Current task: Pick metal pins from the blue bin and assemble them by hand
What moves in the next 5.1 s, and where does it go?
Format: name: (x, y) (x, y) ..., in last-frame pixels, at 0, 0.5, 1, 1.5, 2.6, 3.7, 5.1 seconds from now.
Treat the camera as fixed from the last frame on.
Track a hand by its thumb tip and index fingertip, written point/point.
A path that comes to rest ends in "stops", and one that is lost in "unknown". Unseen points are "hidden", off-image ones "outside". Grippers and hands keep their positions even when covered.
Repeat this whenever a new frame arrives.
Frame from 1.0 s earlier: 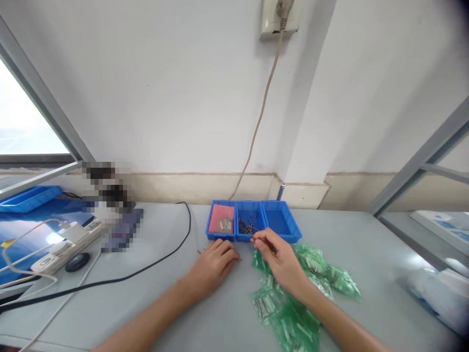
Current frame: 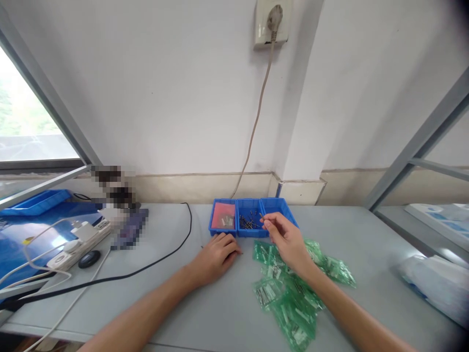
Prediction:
thin metal pin: (262, 218) (253, 227) (256, 223) (254, 224) (261, 220) (258, 220) (255, 222)
right hand: (266, 220)/(263, 222) (255, 229)/(256, 233) (259, 224)/(260, 228) (257, 227)/(258, 230) (264, 222)/(264, 224) (261, 221)/(260, 224) (260, 224)/(257, 229)

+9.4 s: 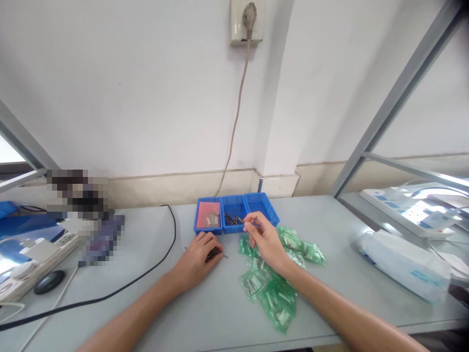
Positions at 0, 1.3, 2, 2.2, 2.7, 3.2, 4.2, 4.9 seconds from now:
thin metal pin: (242, 220) (226, 249) (235, 229) (238, 225) (242, 224) (241, 225) (242, 222) (238, 229)
right hand: (246, 222)/(246, 223) (234, 247)/(231, 252) (239, 230)/(239, 232) (243, 225)/(241, 228) (243, 224)/(246, 230) (241, 229)/(246, 232) (246, 223)/(244, 224) (242, 231)/(243, 233)

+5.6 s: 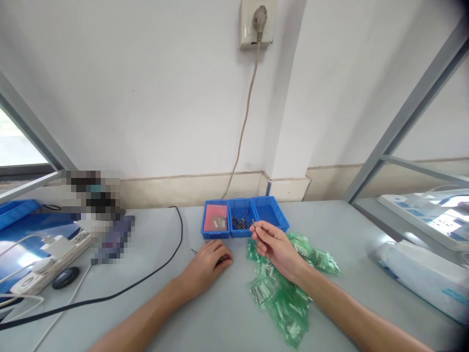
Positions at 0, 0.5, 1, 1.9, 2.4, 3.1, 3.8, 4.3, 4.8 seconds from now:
thin metal pin: (253, 222) (254, 223) (254, 224) (255, 223) (250, 227) (253, 224) (253, 226) (257, 223) (246, 235)
right hand: (256, 226)/(252, 231) (256, 226)/(253, 230) (255, 228)/(256, 232) (256, 225)/(257, 228) (252, 230)/(255, 233) (257, 225)/(254, 232) (256, 226)/(253, 233) (258, 224)/(259, 231) (250, 237)/(252, 240)

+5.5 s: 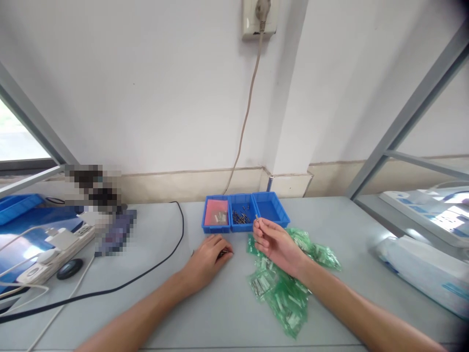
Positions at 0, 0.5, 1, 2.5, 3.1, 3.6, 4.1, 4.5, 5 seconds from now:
thin metal pin: (256, 219) (247, 228) (253, 220) (234, 253) (244, 235) (246, 229) (250, 220) (254, 218) (251, 222)
right hand: (259, 222)/(259, 228) (250, 231)/(252, 232) (256, 226)/(255, 231) (239, 253)/(239, 257) (249, 234)/(253, 246) (250, 228)/(258, 237) (253, 222)/(252, 224) (255, 221)/(254, 226) (251, 224)/(254, 228)

